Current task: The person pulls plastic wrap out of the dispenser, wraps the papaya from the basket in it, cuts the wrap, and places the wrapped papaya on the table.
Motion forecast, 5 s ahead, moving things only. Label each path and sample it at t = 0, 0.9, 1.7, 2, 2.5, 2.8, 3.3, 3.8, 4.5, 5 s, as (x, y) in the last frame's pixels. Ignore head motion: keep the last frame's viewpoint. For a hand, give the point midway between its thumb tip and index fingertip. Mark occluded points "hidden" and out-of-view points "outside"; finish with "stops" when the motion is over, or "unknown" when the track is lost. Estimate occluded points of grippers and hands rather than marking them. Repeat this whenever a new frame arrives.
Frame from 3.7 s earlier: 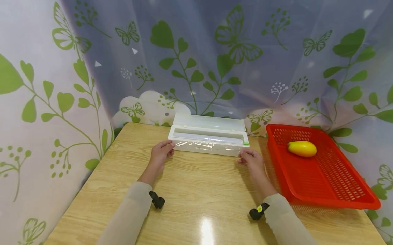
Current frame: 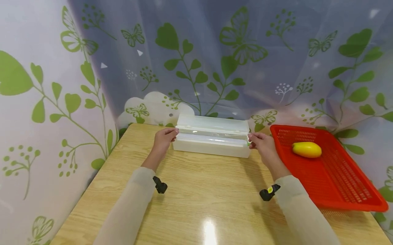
clear plastic wrap: (212, 136) (213, 131) (213, 129) (214, 126) (215, 124) (216, 122) (217, 120) (217, 118) (217, 115) (218, 112)
left hand: (180, 129) (180, 121) (179, 114) (180, 111) (180, 106) (180, 103) (179, 100) (178, 96) (176, 90) (176, 86)
right hand: (246, 134) (248, 127) (251, 120) (252, 118) (255, 114) (257, 111) (259, 107) (260, 104) (264, 98) (265, 93)

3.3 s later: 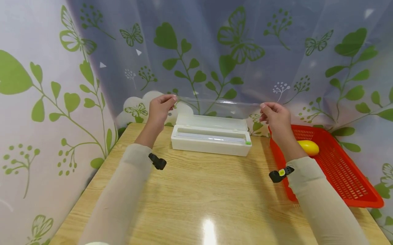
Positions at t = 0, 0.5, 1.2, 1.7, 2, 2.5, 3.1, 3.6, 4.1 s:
clear plastic wrap: (216, 119) (215, 117) (215, 114) (216, 110) (216, 111) (215, 121) (214, 142) (211, 159) (211, 169)
left hand: (178, 99) (176, 95) (175, 89) (174, 85) (173, 85) (167, 103) (161, 143) (158, 168) (159, 186)
right hand: (257, 106) (258, 103) (261, 97) (263, 92) (264, 92) (268, 112) (270, 151) (264, 181) (261, 199)

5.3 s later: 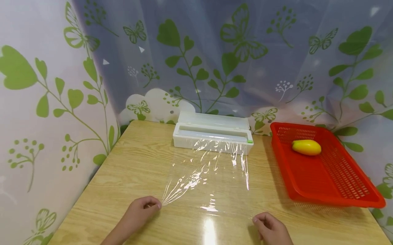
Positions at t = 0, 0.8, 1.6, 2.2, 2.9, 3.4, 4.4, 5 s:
right hand: (251, 215) (248, 211) (250, 208) (265, 183) (292, 148) (298, 134) (302, 133) (300, 137)

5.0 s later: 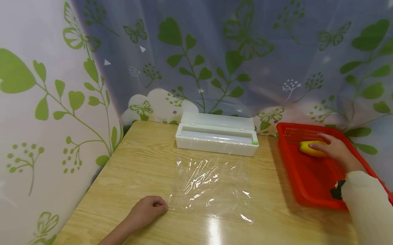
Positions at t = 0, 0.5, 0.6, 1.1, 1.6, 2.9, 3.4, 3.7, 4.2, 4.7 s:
yellow papaya: (314, 148) (313, 149) (313, 148) (311, 152) (309, 153) (281, 135) (250, 147) (234, 153) (209, 170) (209, 174)
right hand: (309, 138) (308, 140) (308, 140) (304, 145) (303, 146) (278, 128) (248, 140) (230, 147) (207, 163) (206, 167)

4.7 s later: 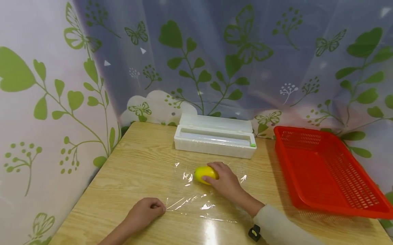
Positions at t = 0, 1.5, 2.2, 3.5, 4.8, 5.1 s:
left hand: (168, 206) (168, 206) (168, 206) (168, 206) (168, 200) (168, 195)
right hand: (205, 168) (207, 172) (207, 173) (245, 221) (249, 214) (251, 208)

